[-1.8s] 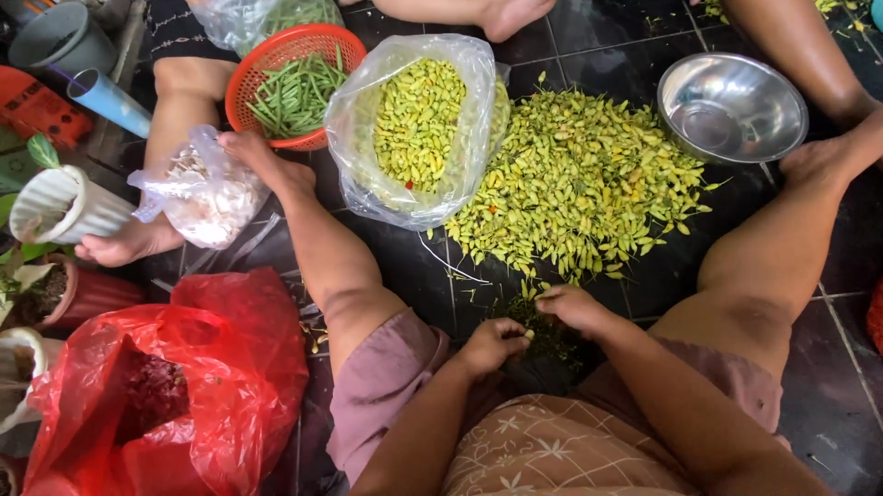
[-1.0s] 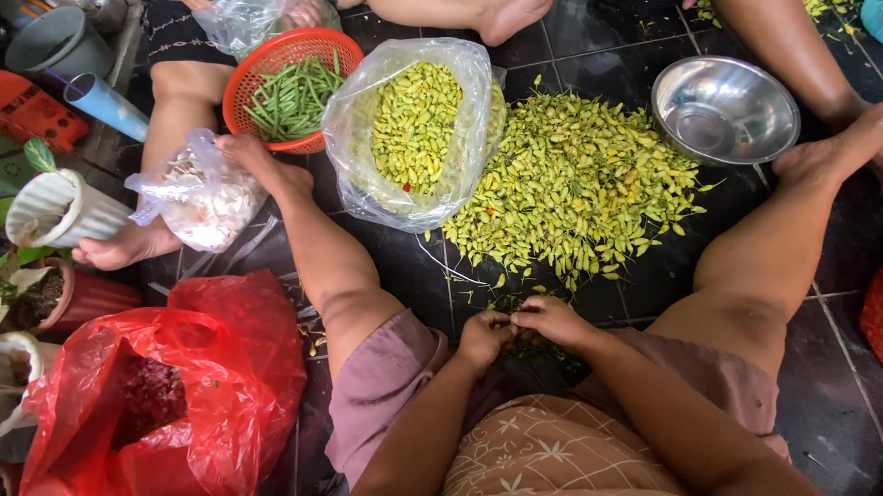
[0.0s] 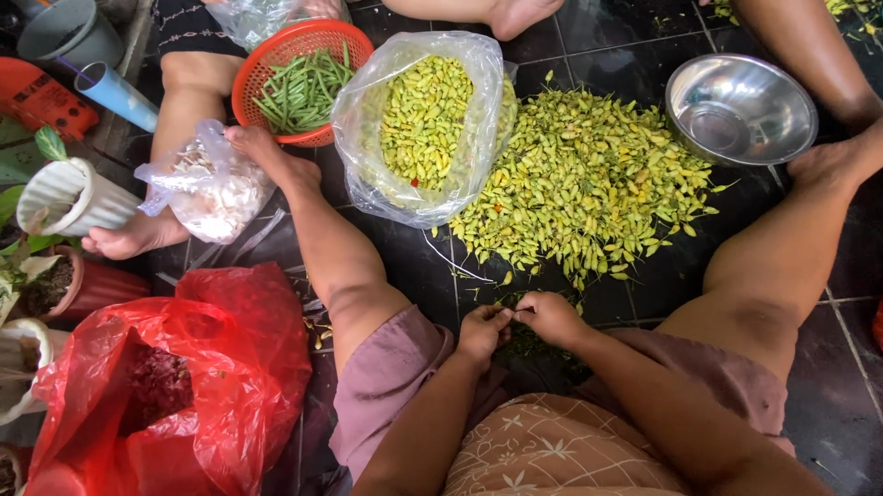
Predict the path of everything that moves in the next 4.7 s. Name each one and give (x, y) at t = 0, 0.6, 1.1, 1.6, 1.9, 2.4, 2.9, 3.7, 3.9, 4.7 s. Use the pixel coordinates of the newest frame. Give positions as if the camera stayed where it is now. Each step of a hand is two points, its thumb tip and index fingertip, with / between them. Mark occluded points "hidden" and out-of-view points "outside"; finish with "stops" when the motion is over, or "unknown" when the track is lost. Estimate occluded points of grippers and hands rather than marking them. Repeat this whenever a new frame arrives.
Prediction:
handful of green chilies: (488, 319) (467, 314) (472, 316) (477, 318) (481, 319) (470, 320) (503, 307) hidden hidden (498, 321)
left hand: (507, 308)/(504, 311) (463, 290)/(466, 298) (502, 311)/(497, 314) (478, 298)/(480, 301) (483, 298)/(482, 305) (472, 298)/(473, 300) (523, 306)/(517, 303) (516, 306)/(511, 307) (515, 311)/(510, 311) (502, 296)/(505, 302)
right hand: (518, 315)/(515, 314) (508, 290)/(508, 290) (491, 301)/(494, 303) (509, 302)/(510, 299) (494, 312)/(500, 315) (534, 284)/(527, 279) (517, 292)/(518, 294) (520, 317)/(522, 314) (524, 316)/(525, 315) (561, 288)/(571, 293)

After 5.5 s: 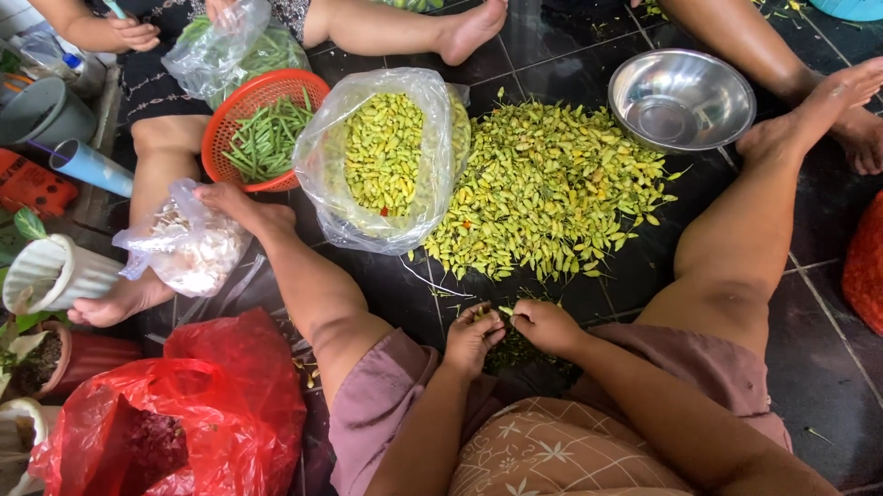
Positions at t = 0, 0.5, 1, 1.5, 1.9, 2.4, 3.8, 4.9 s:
handful of green chilies: (481, 322) (477, 326) (489, 329) (463, 310) hidden hidden hidden hidden
handful of green chilies: hidden hidden hidden hidden hidden (506, 298) (482, 320) (506, 319)
left hand: (497, 312)/(490, 307) (481, 304)/(479, 313) (504, 318)/(499, 316) (455, 287)/(459, 292) (305, 134)/(330, 166) (518, 296)/(510, 295) (481, 298)/(483, 306) (523, 323)/(516, 317)
right hand: (517, 318)/(520, 325) (522, 315)/(517, 319) (527, 312)/(536, 312) (547, 281)/(555, 276) (574, 274)/(573, 266) (522, 305)/(525, 301) (557, 272)/(562, 265) (515, 306)/(517, 303)

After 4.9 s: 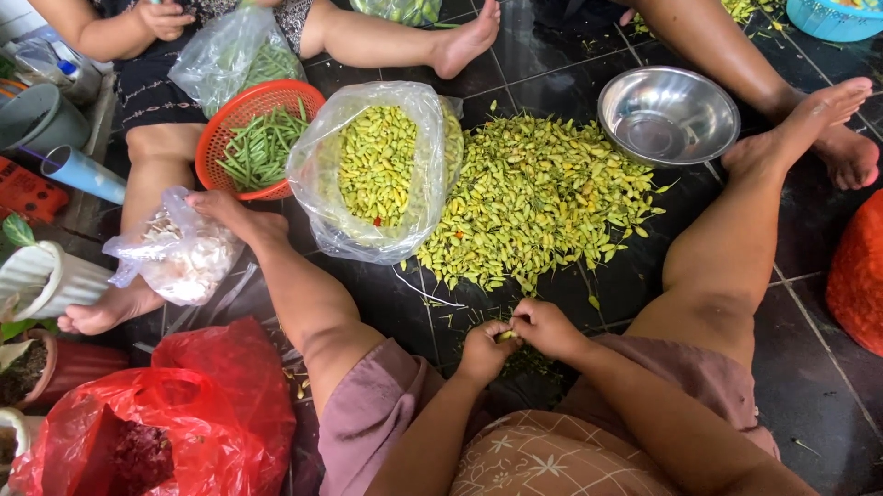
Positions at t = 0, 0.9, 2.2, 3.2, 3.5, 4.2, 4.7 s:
handful of green chilies: (504, 335) hidden (498, 337) (477, 347) (471, 350) (489, 349) (486, 356)
left hand: (520, 339)/(513, 332) (519, 352)/(510, 359) (516, 335)/(508, 333) (478, 322)/(475, 328) (472, 323)/(475, 328) (494, 322)/(494, 331) (496, 331)/(491, 329)
right hand: (512, 322)/(514, 319) (515, 343)/(526, 342) (516, 326)/(521, 324) (508, 313)/(508, 315) (536, 302)/(534, 300) (505, 336)/(500, 336) (538, 316)/(535, 313)

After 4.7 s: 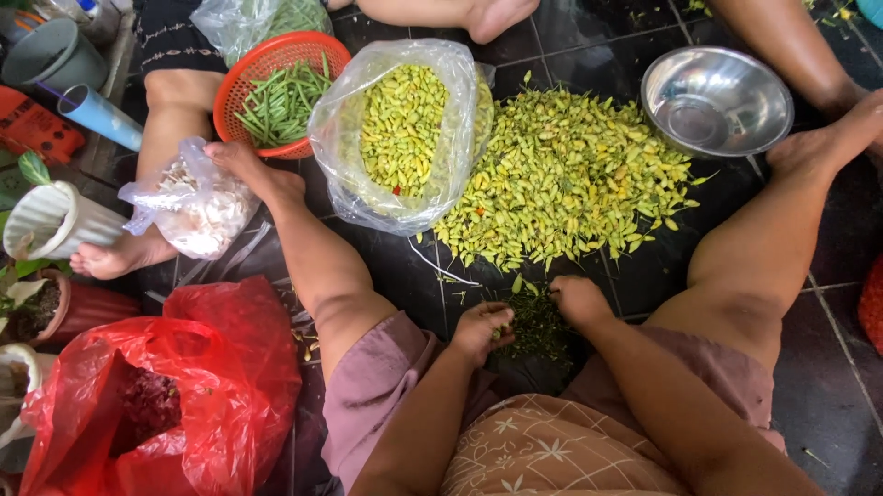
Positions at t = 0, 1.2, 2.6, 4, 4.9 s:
small green chili: (517, 284) (521, 289) (511, 311) hidden hidden
left hand: (511, 309)/(505, 306) (499, 307)/(499, 302) (515, 311)/(508, 306) (521, 311)/(526, 312) (527, 320)/(528, 325)
right hand: (554, 298)/(551, 295) (524, 292)/(528, 287) (516, 296)/(519, 301) (596, 245)/(610, 220) (569, 300)/(564, 294)

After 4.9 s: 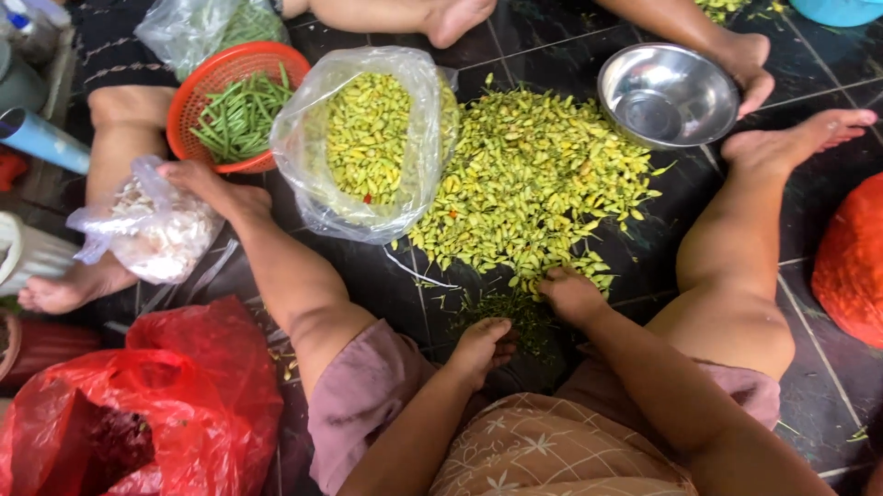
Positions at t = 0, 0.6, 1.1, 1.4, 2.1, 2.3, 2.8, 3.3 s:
left hand: (506, 319)/(508, 324) (501, 322)/(498, 322) (491, 324)/(489, 321) (507, 330)/(497, 324) (505, 321)/(500, 319) (504, 328)/(497, 323) (488, 323)/(494, 317) (499, 318)/(494, 320)
right hand: (546, 296)/(541, 290) (510, 327)/(515, 332) (529, 298)/(522, 288) (499, 317)/(503, 321) (504, 303)/(508, 308) (497, 318)/(501, 317) (543, 298)/(546, 296) (508, 324)/(508, 327)

